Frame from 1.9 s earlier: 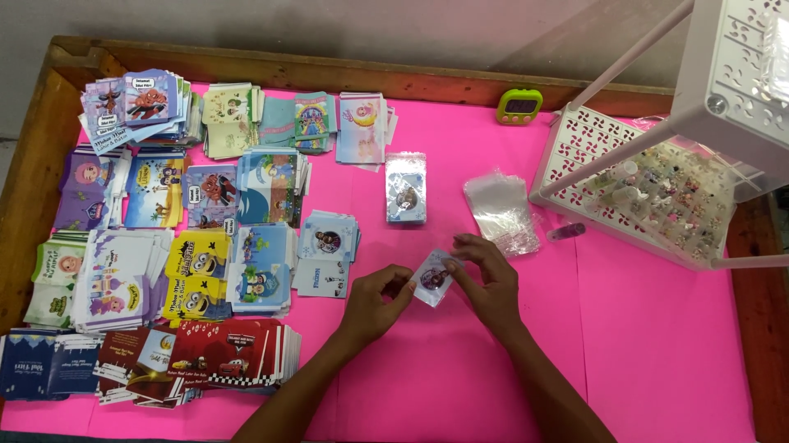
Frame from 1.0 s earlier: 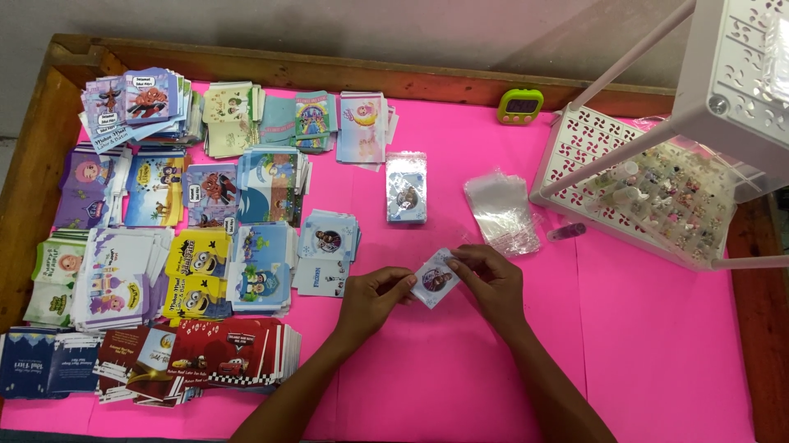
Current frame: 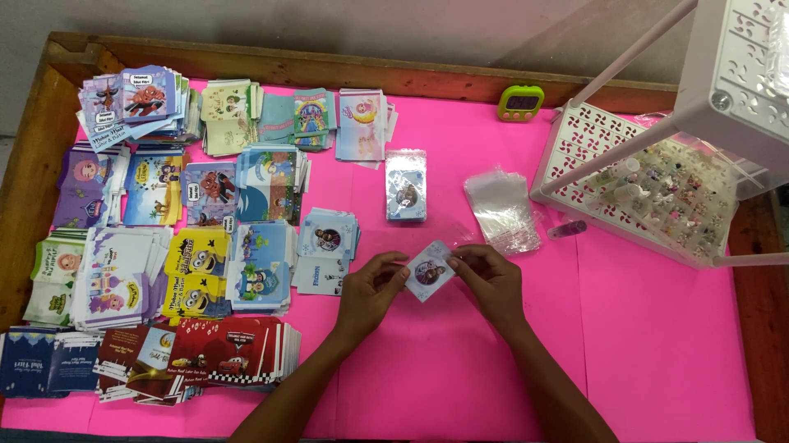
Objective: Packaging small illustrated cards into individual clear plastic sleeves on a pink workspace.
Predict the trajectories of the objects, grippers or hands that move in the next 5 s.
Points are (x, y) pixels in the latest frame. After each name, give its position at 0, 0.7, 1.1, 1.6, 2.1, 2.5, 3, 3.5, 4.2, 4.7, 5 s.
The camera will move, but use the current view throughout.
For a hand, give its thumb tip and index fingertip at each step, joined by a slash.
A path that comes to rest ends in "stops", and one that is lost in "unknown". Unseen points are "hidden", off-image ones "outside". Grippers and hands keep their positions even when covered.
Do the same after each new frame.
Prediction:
blue illustrated card in clear sleeve: (429, 271) (430, 257) (429, 254) (430, 253) (425, 253) (424, 251) (419, 265) (420, 265) (417, 252) (425, 256) (417, 247)
right hand: (447, 262)/(451, 251) (455, 257)/(463, 249) (454, 258)/(462, 249) (454, 259)/(464, 249) (451, 263)/(460, 252) (453, 261)/(459, 249) (450, 262)/(450, 254) (450, 263)/(454, 250) (433, 272)/(438, 265) (428, 273)/(436, 270) (429, 273)/(434, 255)

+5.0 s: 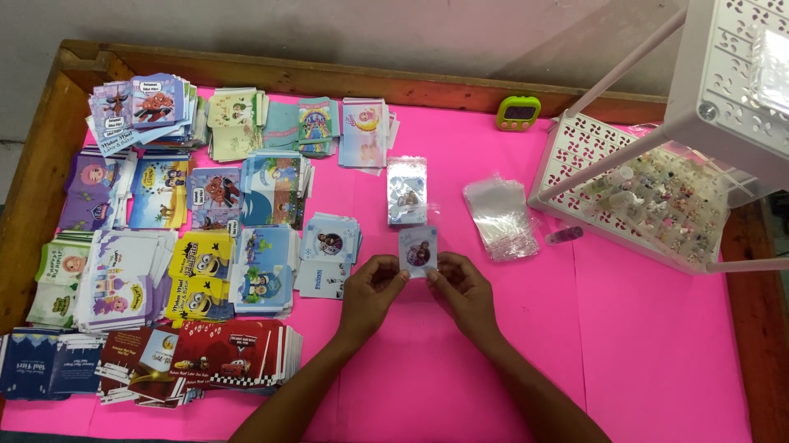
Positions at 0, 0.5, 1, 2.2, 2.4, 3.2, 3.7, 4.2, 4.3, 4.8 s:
blue illustrated card in clear sleeve: (418, 251) (421, 208) (406, 198) stops
blue Frozen paper card with white back: (327, 258) (327, 258) (327, 258) (330, 250) (331, 248) (330, 250) (380, 250) (415, 313) (417, 309) (422, 318)
left hand: (406, 273)/(404, 267) (401, 269)/(400, 258) (400, 269)/(404, 262) (365, 258)/(345, 245) (358, 253)/(344, 246) (351, 259)/(345, 254) (357, 254)/(358, 251) (412, 287)/(415, 284) (416, 293)/(415, 283) (420, 286)/(419, 288)
right hand: (430, 276)/(434, 259) (436, 233)/(447, 222) (418, 223)/(429, 215) (435, 286)/(440, 287) (432, 287)/(434, 284) (432, 287)/(433, 283) (433, 285)/(434, 279) (432, 294)/(429, 274) (433, 291)/(430, 279) (438, 294)/(434, 296)

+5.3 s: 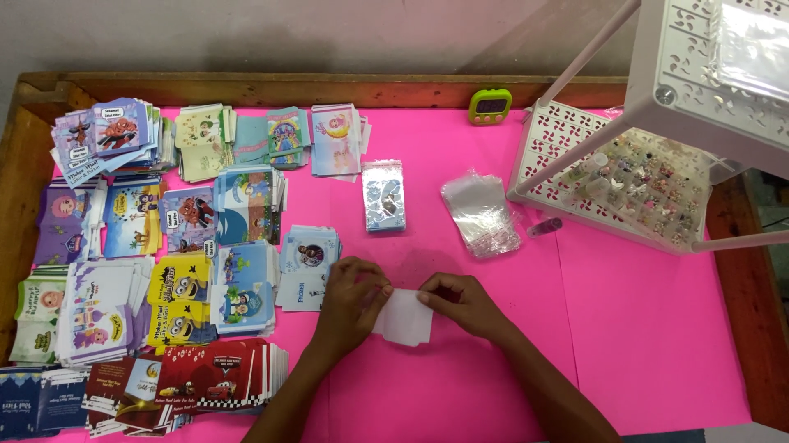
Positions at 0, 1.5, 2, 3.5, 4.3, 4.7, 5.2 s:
blue Frozen paper card with white back: (401, 316) (386, 270) (386, 271) (383, 278) stops
small purple tool: (544, 226) (431, 288) (416, 300) (415, 266) (420, 313) (420, 271) (420, 270)
left hand: (388, 286)/(389, 289) (396, 294)/(401, 270) (391, 290)/(400, 271) (390, 298)/(400, 281) (392, 299)/(395, 275) stops
right hand: (421, 296)/(417, 301) (419, 293)/(420, 278) (409, 308)/(407, 295) (408, 268)/(409, 258) (412, 320)/(413, 309) (410, 273)/(413, 264) (412, 272)/(412, 261)

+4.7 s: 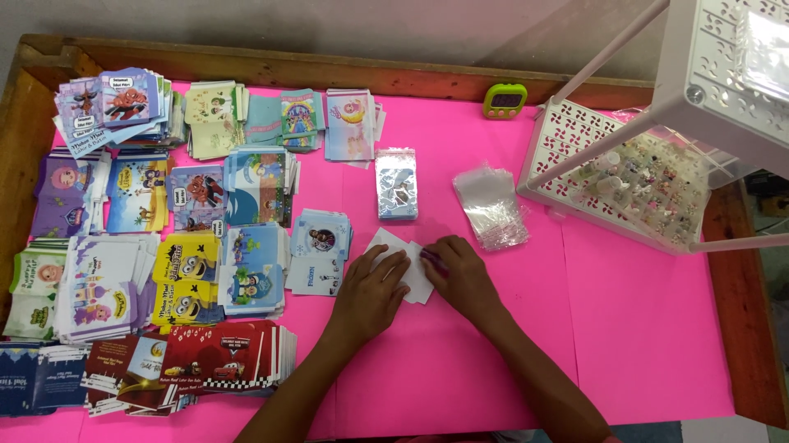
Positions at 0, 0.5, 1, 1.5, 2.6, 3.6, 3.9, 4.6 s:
small purple tool: (433, 260) (432, 259) (447, 283) (444, 281) (419, 251) (436, 293) (441, 274) (421, 251)
right hand: (422, 261)/(425, 252) (423, 261)/(424, 250) (439, 288)/(441, 276) (436, 288)/(439, 276) (410, 252)/(412, 243) (427, 297)/(428, 286) (431, 281)/(437, 270) (413, 252)/(416, 243)

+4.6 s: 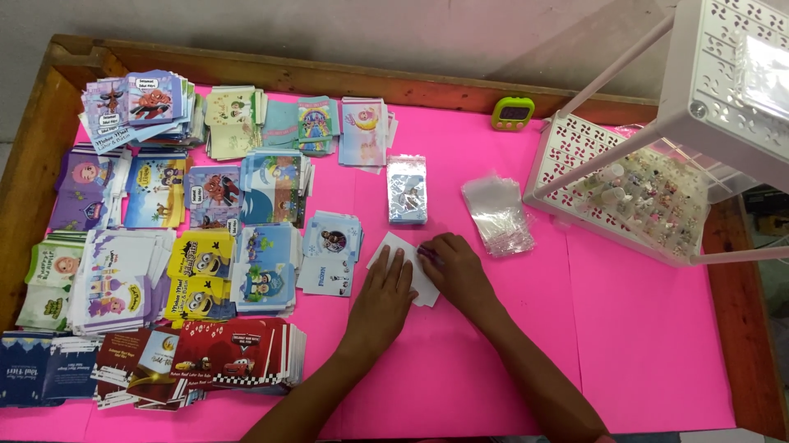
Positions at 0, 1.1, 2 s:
small purple tool: (429, 256) (436, 309) (425, 254)
right hand: (421, 257)/(424, 248) (430, 312)/(429, 302) (418, 259)/(419, 248)

